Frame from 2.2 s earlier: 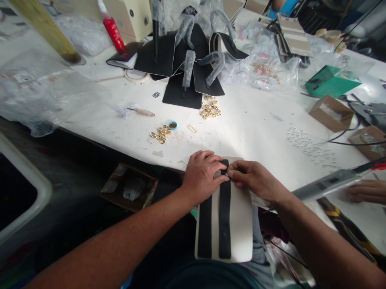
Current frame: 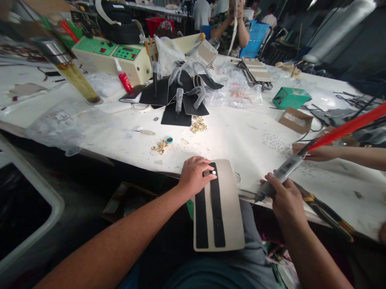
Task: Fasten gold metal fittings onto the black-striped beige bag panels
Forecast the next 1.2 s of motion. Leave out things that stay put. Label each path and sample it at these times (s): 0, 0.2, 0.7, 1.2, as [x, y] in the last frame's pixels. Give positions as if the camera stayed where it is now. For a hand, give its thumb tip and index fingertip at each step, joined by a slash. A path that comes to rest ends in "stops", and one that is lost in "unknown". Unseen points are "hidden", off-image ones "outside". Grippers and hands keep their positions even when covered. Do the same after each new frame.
grey electric screwdriver: [280, 176] [277, 167] [251, 146] [246, 147]
right hand: [269, 174]/[271, 175] [260, 166]/[261, 160] [223, 147]/[224, 149] [219, 148]/[222, 158]

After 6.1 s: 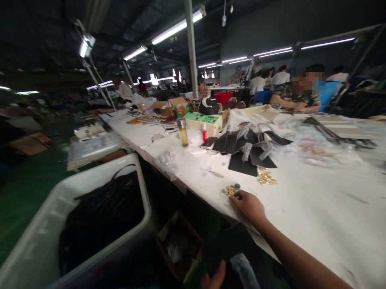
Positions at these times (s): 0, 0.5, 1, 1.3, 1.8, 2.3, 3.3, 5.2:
black-striped beige bag panel with wrapped handle: hidden hidden [249, 260] [273, 267] [279, 261] [269, 251] [283, 263] outside
gold metal ring fitting: hidden hidden hidden hidden [340, 261] [316, 258] [304, 272] [315, 282]
right hand: [235, 197]/[237, 199] [235, 201]/[238, 206] [270, 267]/[269, 267] [293, 265]/[293, 268] [356, 279]/[337, 268] [330, 269]/[319, 269] [310, 282]/[307, 279] outside/[324, 287]

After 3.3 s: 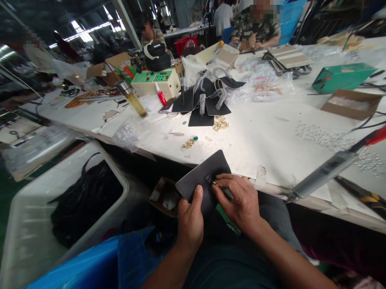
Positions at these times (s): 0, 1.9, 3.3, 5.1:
black-striped beige bag panel with wrapped handle: [204, 183] [219, 197] [231, 194] [227, 196]
small silver screw: hidden hidden [221, 195] [222, 212]
left hand: [199, 185]/[200, 180] [209, 207]/[218, 191] [230, 176]/[232, 172] [231, 170]/[234, 164]
right hand: [217, 187]/[216, 186] [220, 215]/[221, 186] [239, 182]/[235, 177] [238, 165]/[241, 165]

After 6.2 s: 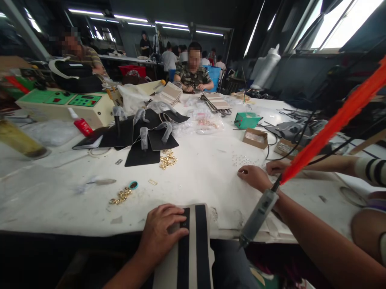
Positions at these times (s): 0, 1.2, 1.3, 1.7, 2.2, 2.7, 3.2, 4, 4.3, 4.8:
black-striped beige bag panel with wrapped handle: [187, 250] outside outside outside outside outside outside outside outside outside
grey electric screwdriver: [258, 218] [258, 218] [258, 218] [258, 218] [258, 218] [258, 218] [258, 218] [257, 221] [229, 214] [203, 206]
left hand: [184, 229]/[185, 221] [190, 234]/[188, 225] stops
right hand: [241, 173]/[239, 174] [250, 173]/[249, 171] unknown

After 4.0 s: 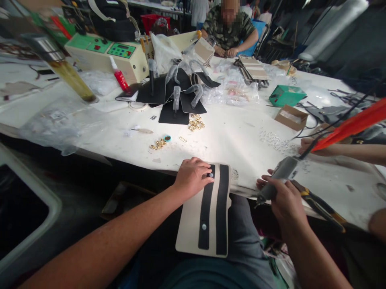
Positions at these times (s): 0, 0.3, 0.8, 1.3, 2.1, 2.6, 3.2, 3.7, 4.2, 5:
black-striped beige bag panel with wrapped handle: [205, 211] [205, 213] [204, 211] [204, 210] [203, 213] [204, 212] [207, 218] [208, 211] [208, 212] [194, 223]
grey electric screwdriver: [277, 180] [264, 157] [234, 148] [231, 147] [219, 146] [213, 143] [234, 154] [286, 181] [298, 193] [298, 193]
left hand: [213, 180]/[212, 174] [214, 179]/[212, 173] [213, 179]/[212, 174] [213, 179]/[212, 174] [214, 177]/[210, 174] [215, 176]/[210, 174] [213, 181]/[211, 175] [212, 180]/[209, 173] [210, 182]/[202, 182] [186, 201]/[193, 196]
right hand: [268, 177]/[269, 175] [241, 158]/[245, 160] [215, 152]/[218, 163] [214, 152]/[217, 164] [207, 156]/[215, 168] [207, 158]/[215, 167] [214, 154]/[218, 164] [263, 171]/[259, 177] [283, 196]/[285, 188] outside/[175, 262]

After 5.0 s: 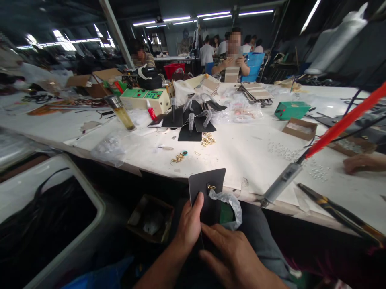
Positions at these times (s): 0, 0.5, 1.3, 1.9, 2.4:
black-striped beige bag panel with wrapped handle: [208, 210] [215, 215] [217, 220] [216, 218] [210, 204]
gold metal ring fitting: [210, 188] [217, 186] [222, 192] [214, 180] hidden
gold metal ring fitting: hidden [217, 236] [221, 245] [224, 252] [220, 216]
left hand: [201, 192]/[207, 193] [206, 193]/[212, 191] [210, 192]/[218, 194] [205, 182]/[212, 183] [203, 192]/[204, 190]
right hand: [205, 257]/[195, 233] [222, 187]/[221, 182] [227, 196]/[219, 196] [231, 186]/[227, 182] [235, 193]/[236, 187]

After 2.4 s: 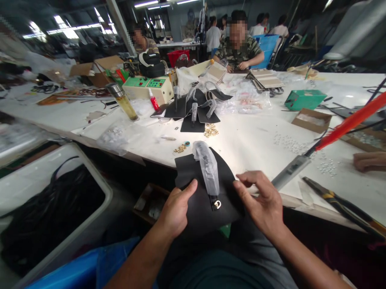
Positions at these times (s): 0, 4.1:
black bag panel with wrapped handle: [193, 124] [184, 198]
left hand: [201, 181]/[202, 179] [173, 187]/[178, 185]
right hand: [233, 183]/[235, 177] [193, 219]/[184, 201]

